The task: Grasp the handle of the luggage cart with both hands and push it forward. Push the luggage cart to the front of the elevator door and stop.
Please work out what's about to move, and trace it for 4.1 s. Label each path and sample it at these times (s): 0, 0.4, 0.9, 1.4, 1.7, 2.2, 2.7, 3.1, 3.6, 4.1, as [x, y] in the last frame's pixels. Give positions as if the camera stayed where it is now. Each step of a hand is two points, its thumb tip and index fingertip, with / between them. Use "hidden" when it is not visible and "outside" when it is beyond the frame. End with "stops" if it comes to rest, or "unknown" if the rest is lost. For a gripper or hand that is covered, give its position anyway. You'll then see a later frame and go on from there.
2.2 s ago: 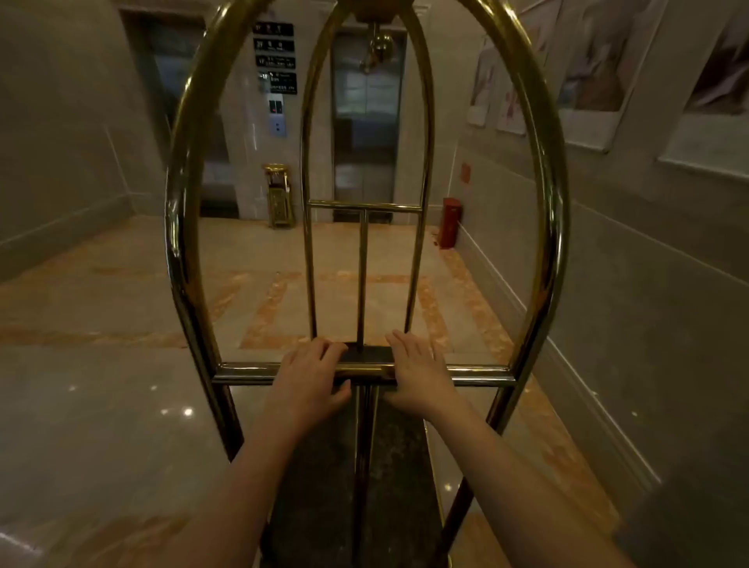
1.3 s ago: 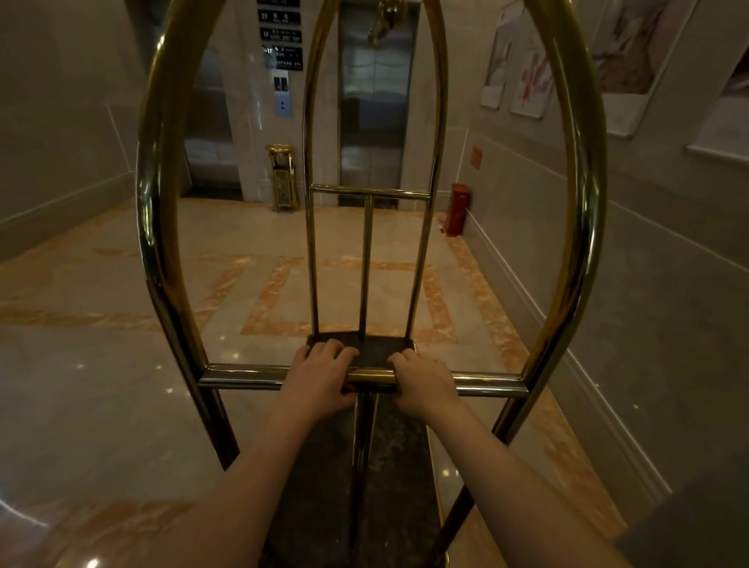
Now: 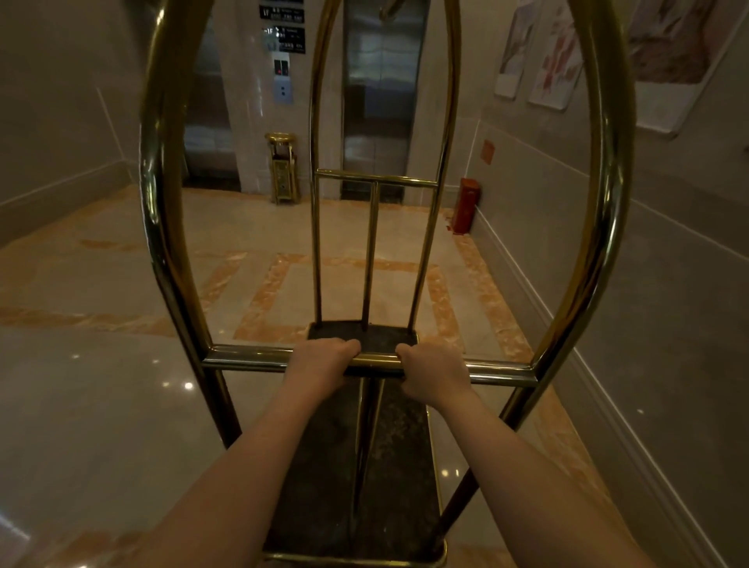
brass luggage cart: [376, 364] [374, 314] [374, 269] [374, 237] [374, 224] [373, 202] [372, 186] [371, 176] [371, 165] [371, 158]
left hand: [349, 368]/[355, 355] [353, 319]/[353, 308] [356, 274]/[355, 264] [360, 242]/[359, 235] [360, 229]/[360, 221] [362, 204]/[361, 198] [362, 189]/[362, 183] [362, 178]/[361, 173] [362, 168]/[361, 163] [364, 159]/[363, 155]
right hand: [402, 371]/[403, 359] [397, 322]/[398, 311] [393, 272]/[393, 263] [390, 242]/[391, 235] [388, 227]/[388, 220] [386, 204]/[385, 199] [383, 185]/[384, 181] [381, 176]/[381, 172] [379, 166]/[379, 162] [379, 158]/[379, 154]

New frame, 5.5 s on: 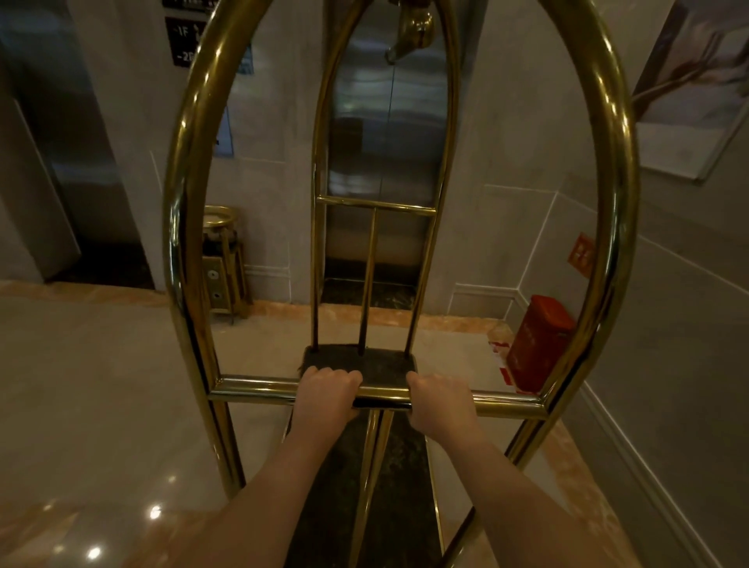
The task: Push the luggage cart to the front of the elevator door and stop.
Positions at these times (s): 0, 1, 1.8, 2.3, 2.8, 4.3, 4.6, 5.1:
brass luggage cart: [384, 397] [382, 292] [385, 254] [386, 242] stops
left hand: [358, 400]/[356, 390] [363, 298]/[364, 289] [371, 255]/[371, 249] [371, 246]/[372, 239] stops
right hand: [407, 397]/[406, 379] [397, 292]/[398, 283] [397, 254]/[398, 248] [398, 241]/[399, 237] stops

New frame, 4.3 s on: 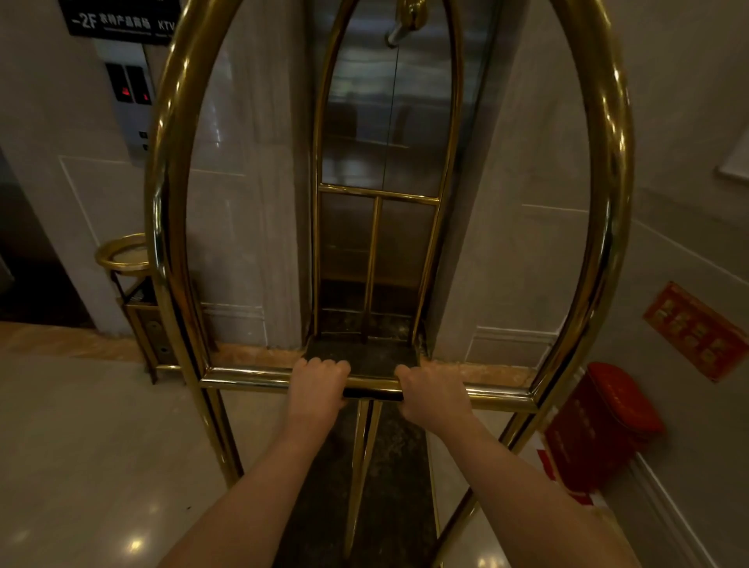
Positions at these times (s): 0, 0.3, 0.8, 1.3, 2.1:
left hand: [341, 389]/[342, 375] [343, 390]/[343, 378] [341, 394]/[343, 378] [335, 403]/[339, 364] [336, 411]/[332, 376]
right hand: [395, 389]/[399, 376] [394, 389]/[398, 374] [395, 392]/[400, 381] [398, 396]/[396, 371] [382, 399]/[399, 369]

